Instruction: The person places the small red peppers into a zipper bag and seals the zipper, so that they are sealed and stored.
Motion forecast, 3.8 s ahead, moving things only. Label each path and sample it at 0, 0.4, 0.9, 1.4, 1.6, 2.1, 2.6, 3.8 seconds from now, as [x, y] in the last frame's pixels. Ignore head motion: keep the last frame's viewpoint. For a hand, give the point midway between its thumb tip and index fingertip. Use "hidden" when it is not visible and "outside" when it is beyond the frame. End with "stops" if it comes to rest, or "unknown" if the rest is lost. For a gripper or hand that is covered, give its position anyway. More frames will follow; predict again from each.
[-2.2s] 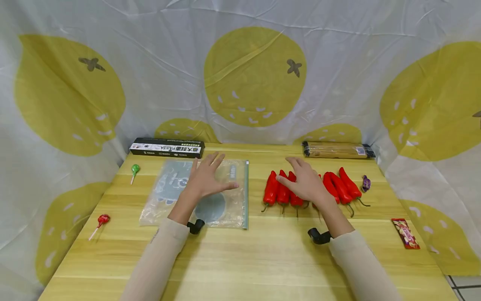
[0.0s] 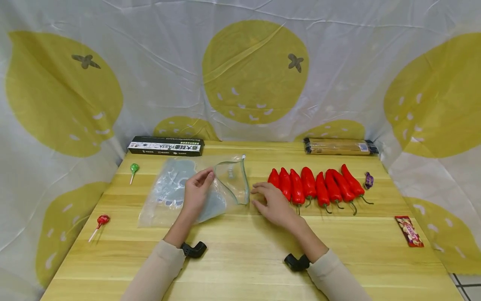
small red pepper: [273, 182] [272, 184] [262, 189] [259, 188] [251, 189] [232, 194] [232, 198] [203, 197]
left hand: [208, 172] [210, 174] [212, 176] [217, 176] [218, 176] stops
right hand: [247, 198] [264, 189] [261, 194] [264, 188] [257, 189] [238, 190] [255, 184] [238, 185]

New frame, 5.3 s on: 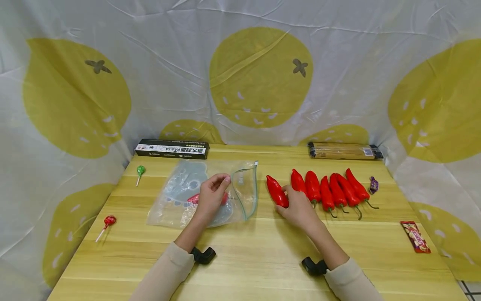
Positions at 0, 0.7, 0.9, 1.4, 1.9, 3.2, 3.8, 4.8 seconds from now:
small red pepper: [277, 192] [260, 191] [251, 188] [234, 190] [207, 192] stops
small red pepper: [299, 185] [299, 185] [299, 185] [299, 185] [299, 185] [299, 185] [298, 187] [284, 188]
right hand: [274, 199] [268, 193] [257, 191] [243, 186] [259, 181] [258, 184] [292, 189] [287, 192]

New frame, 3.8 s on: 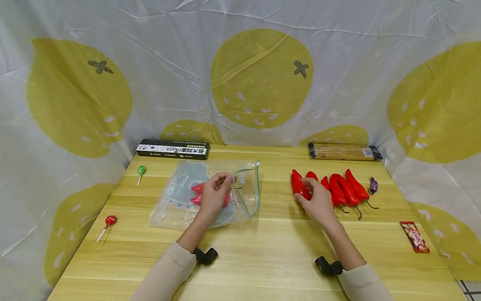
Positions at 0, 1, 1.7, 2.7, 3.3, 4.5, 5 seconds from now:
small red pepper: [299, 186] [285, 188] [258, 183] [243, 186] [244, 187] [240, 186] [222, 180]
right hand: [293, 189] [287, 192] [265, 185] [253, 182] [268, 191] [263, 187] [250, 177]

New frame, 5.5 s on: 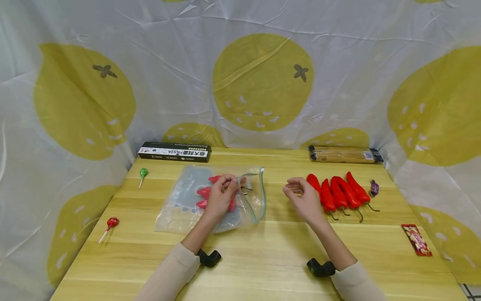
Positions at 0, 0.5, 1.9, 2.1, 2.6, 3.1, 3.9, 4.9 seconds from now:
small red pepper: [315, 187] [313, 188] [274, 189] [274, 185] [257, 192] [238, 193] [227, 197] [227, 197]
right hand: [281, 185] [308, 188] [283, 191] [281, 187] [265, 193] [244, 194] [265, 197] [259, 188]

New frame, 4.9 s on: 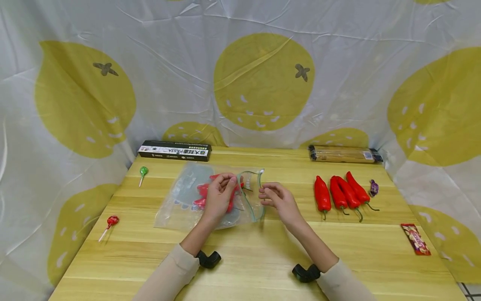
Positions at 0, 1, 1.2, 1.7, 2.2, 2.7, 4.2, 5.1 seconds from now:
small red pepper: [322, 194] [317, 192] [309, 194] [306, 193] [273, 190] [248, 185] [226, 182] [222, 181]
right hand: [260, 187] [313, 194] [308, 196] [307, 201] [280, 195] [254, 188] [258, 182] [308, 185]

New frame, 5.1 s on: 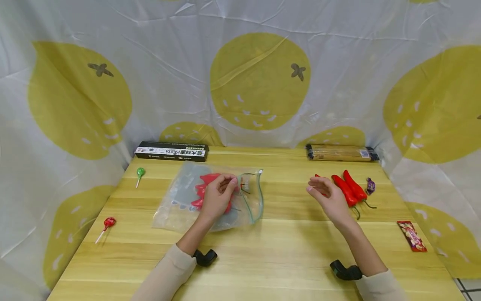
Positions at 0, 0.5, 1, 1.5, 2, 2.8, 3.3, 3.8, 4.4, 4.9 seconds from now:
small red pepper: [326, 187] [329, 190] [324, 193] [287, 194] [245, 206] [231, 218] [230, 218] [228, 217] [213, 219] [214, 219]
right hand: [305, 184] [328, 190] [324, 199] [294, 196] [256, 205] [260, 202] [261, 215] [257, 200] [253, 199] [307, 190]

